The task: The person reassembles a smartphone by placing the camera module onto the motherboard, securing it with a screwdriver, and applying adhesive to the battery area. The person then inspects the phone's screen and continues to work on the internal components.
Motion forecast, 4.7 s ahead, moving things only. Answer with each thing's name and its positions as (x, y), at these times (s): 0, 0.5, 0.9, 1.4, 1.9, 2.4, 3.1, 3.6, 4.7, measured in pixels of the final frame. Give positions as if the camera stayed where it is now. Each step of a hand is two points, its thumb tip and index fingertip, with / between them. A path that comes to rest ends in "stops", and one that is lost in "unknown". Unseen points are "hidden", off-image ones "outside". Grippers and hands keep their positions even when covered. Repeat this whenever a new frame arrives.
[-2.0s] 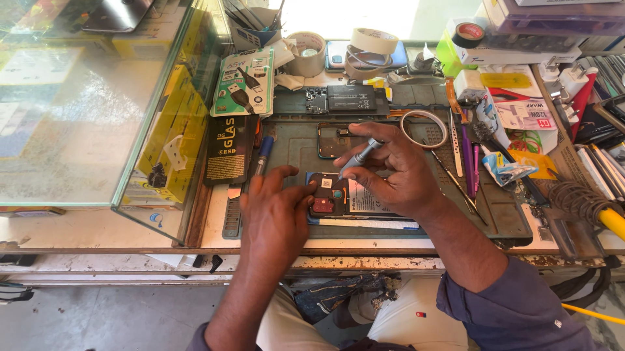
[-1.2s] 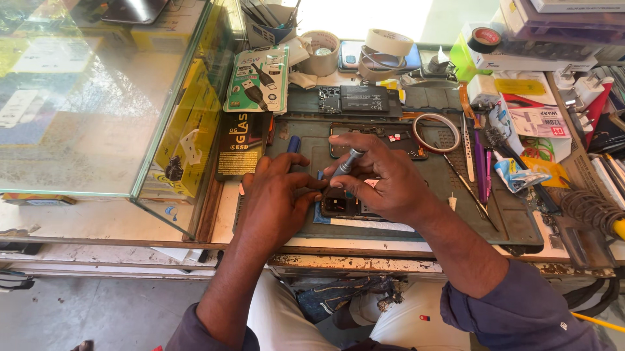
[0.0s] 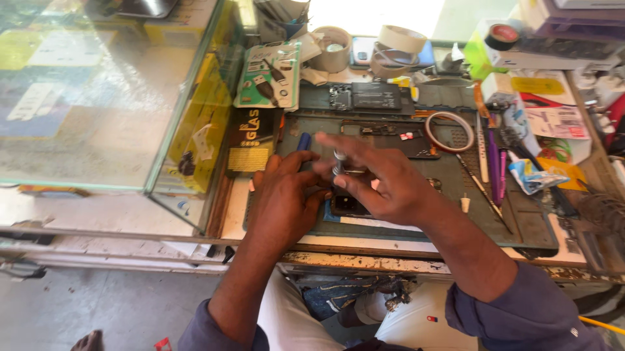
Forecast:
opened black smartphone: (359, 206) (362, 204) (358, 205) (386, 203) (394, 202) (392, 203) (392, 202) (394, 199) (406, 303)
gray precision screwdriver: (338, 167) (344, 167) (345, 167) (393, 144) (489, 152) (494, 163) stops
left hand: (322, 197)/(329, 179) (326, 197)/(330, 187) (322, 199)/(328, 188) (329, 201)/(335, 189) (330, 201)/(337, 188) (330, 197)/(335, 179) (391, 277)/(389, 248) (403, 268)/(394, 232) (423, 347)/(410, 257)
right hand: (335, 183)/(323, 137) (343, 180)/(331, 135) (341, 184)/(332, 148) (390, 162)/(408, 107) (487, 166)/(514, 137) (408, 239)/(401, 184) (418, 242)/(406, 172) (420, 238)/(409, 176) (443, 332)/(426, 287)

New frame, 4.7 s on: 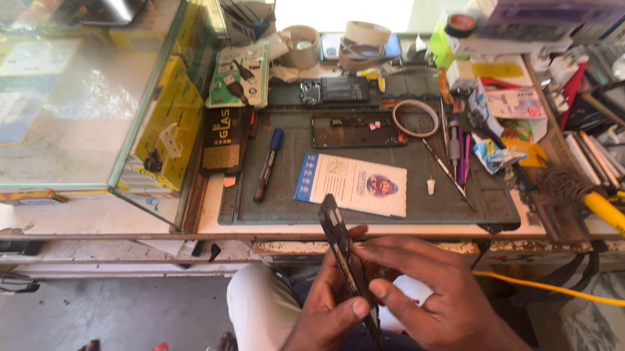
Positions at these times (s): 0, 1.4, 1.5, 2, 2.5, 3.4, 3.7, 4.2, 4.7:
opened black smartphone: (348, 265) (376, 297) (376, 298) (378, 298) (380, 296) (385, 294) stops
left hand: (358, 300)/(359, 229) (404, 336)/(362, 268) (404, 337)/(361, 268) (410, 338)/(367, 268) (410, 341)/(366, 267) (416, 339)/(378, 266) (413, 338)/(368, 263) stops
right hand: (378, 287)/(363, 249) (404, 320)/(409, 316) (406, 320)/(410, 318) (407, 323)/(407, 316) (409, 322)/(413, 320) (413, 320)/(418, 317) stops

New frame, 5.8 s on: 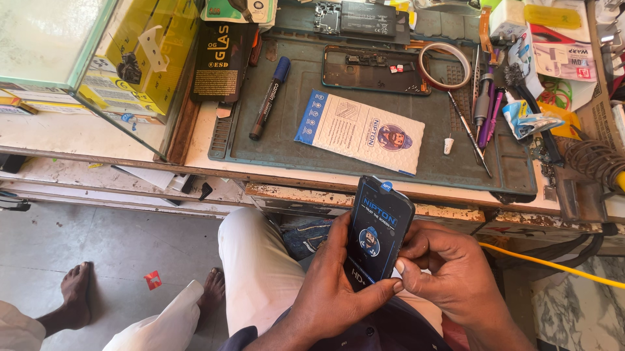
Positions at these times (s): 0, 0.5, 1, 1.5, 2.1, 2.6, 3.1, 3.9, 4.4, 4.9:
opened black smartphone: (373, 241) (374, 240) (376, 240) (377, 241) (376, 241) (375, 242) (364, 240) (337, 237) (328, 234) (334, 214)
thin metal prying tool: (470, 135) (470, 135) (470, 135) (470, 135) (470, 135) (470, 135) (470, 135) (465, 132) (502, 189) (449, 235)
left hand: (394, 287)/(357, 208) (395, 286)/(356, 207) (398, 286)/(356, 207) (400, 287)/(360, 207) (398, 286)/(360, 208) (397, 287)/(360, 209) (387, 285)/(360, 214) (362, 275)/(333, 218) (339, 262)/(345, 215) (352, 239)/(342, 194)
right hand: (402, 267)/(408, 266) (401, 266)/(409, 265) (402, 267)/(411, 267) (405, 266)/(412, 267) (404, 266)/(412, 267) (402, 267)/(411, 268) (402, 268)/(398, 261) (477, 164)/(490, 163) (493, 196)/(486, 198) (391, 226)/(384, 210)

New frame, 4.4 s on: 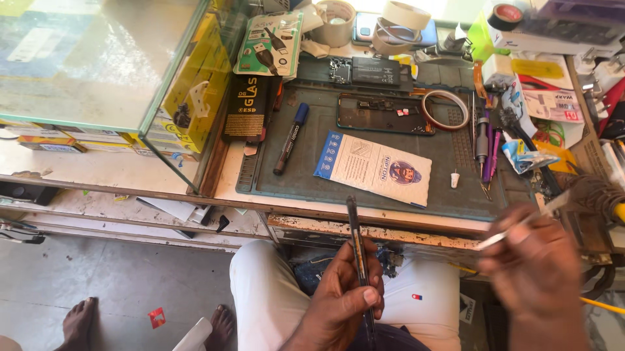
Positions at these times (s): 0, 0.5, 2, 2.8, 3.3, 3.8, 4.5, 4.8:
opened black smartphone: (360, 265) (366, 246) (404, 112) (409, 113) (415, 112) (420, 116) stops
thin metal prying tool: (522, 222) (482, 265) (512, 123) (520, 127) (527, 132) (536, 133) stops
left hand: (374, 292)/(374, 247) (387, 269)/(372, 226) (425, 124)/(411, 96) (432, 128)/(416, 97) (440, 129)/(422, 98) (446, 133)/(423, 102) stops
right hand: (516, 229)/(508, 231) (422, 257)/(414, 242) (434, 118)/(435, 112) (442, 121)/(444, 115) (450, 125)/(453, 119) (460, 127)/(461, 120) (465, 125)/(465, 118) (465, 124)/(466, 117)

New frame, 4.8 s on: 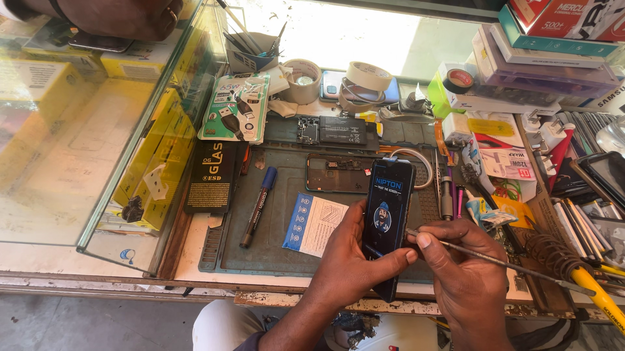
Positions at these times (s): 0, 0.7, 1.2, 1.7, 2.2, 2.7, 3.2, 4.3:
opened black smartphone: (387, 228) (388, 226) (363, 227) (381, 237) (404, 241) (331, 243) (335, 248) (341, 248)
thin metal prying tool: (498, 262) (500, 261) (486, 244) (475, 230) (473, 239) (472, 248) stops
small black speaker cover: (344, 164) (344, 164) (344, 164) (344, 164) (344, 164) (344, 164) (344, 164) (403, 224)
left hand: (411, 254)/(387, 206) (413, 254)/(388, 205) (391, 251)/(370, 206) (418, 271)/(373, 222) (401, 274)/(385, 226) (292, 277)/(260, 230) (312, 272)/(294, 231) (353, 281)/(350, 265)
right hand: (428, 241)/(428, 232) (427, 240)/(430, 233) (479, 239)/(484, 263) (482, 247)/(494, 238) (409, 263)/(406, 248) (346, 268)/(344, 247) (358, 222)/(353, 206) (417, 253)/(431, 240)

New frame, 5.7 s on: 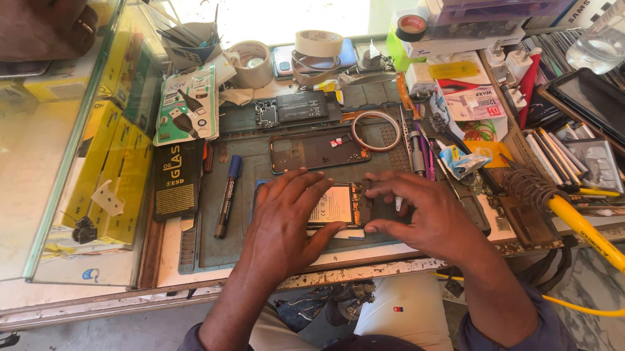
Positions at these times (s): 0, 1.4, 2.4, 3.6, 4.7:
opened black smartphone: (320, 206) (307, 207) (318, 201) (308, 208) (288, 223)
gray precision screwdriver: (417, 155) (417, 155) (417, 155) (417, 155) (406, 166)
small black speaker cover: (366, 200) (358, 203) (354, 199) (349, 207) (349, 207)
left hand: (337, 226)/(326, 180) (207, 179)/(94, 154) (346, 217)/(328, 166) (351, 220)/(339, 184) (336, 231)/(327, 196)
right hand: (369, 233)/(370, 194) (364, 233)/(360, 199) (361, 232)/(355, 198) (441, 169)/(435, 155) (396, 188)/(405, 163)

